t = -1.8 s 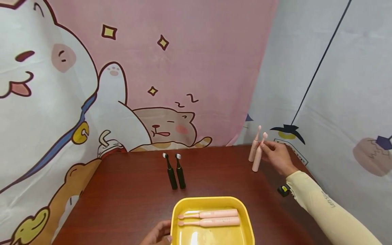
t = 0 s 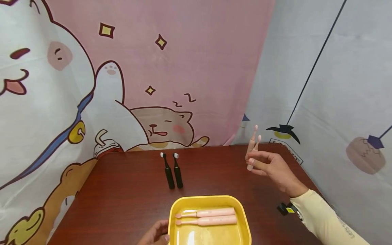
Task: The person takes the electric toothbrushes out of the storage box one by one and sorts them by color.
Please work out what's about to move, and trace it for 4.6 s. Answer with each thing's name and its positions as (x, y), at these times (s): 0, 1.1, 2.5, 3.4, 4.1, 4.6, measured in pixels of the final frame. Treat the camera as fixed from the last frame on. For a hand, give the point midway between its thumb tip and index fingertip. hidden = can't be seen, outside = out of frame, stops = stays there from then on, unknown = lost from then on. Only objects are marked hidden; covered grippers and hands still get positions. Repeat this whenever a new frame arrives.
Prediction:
pink electric toothbrush: (209, 220) (209, 220) hidden (204, 238) (226, 219) (241, 179)
right hand: (253, 159) (200, 204) (196, 238) (207, 242) (221, 213) (245, 170)

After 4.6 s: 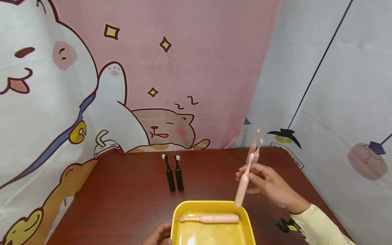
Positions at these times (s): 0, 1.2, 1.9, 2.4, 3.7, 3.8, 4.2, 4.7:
pink electric toothbrush: (244, 182) (261, 167) stops
right hand: (248, 174) (268, 158) (267, 160) (271, 161) (228, 182) (220, 185) (199, 201) (197, 209)

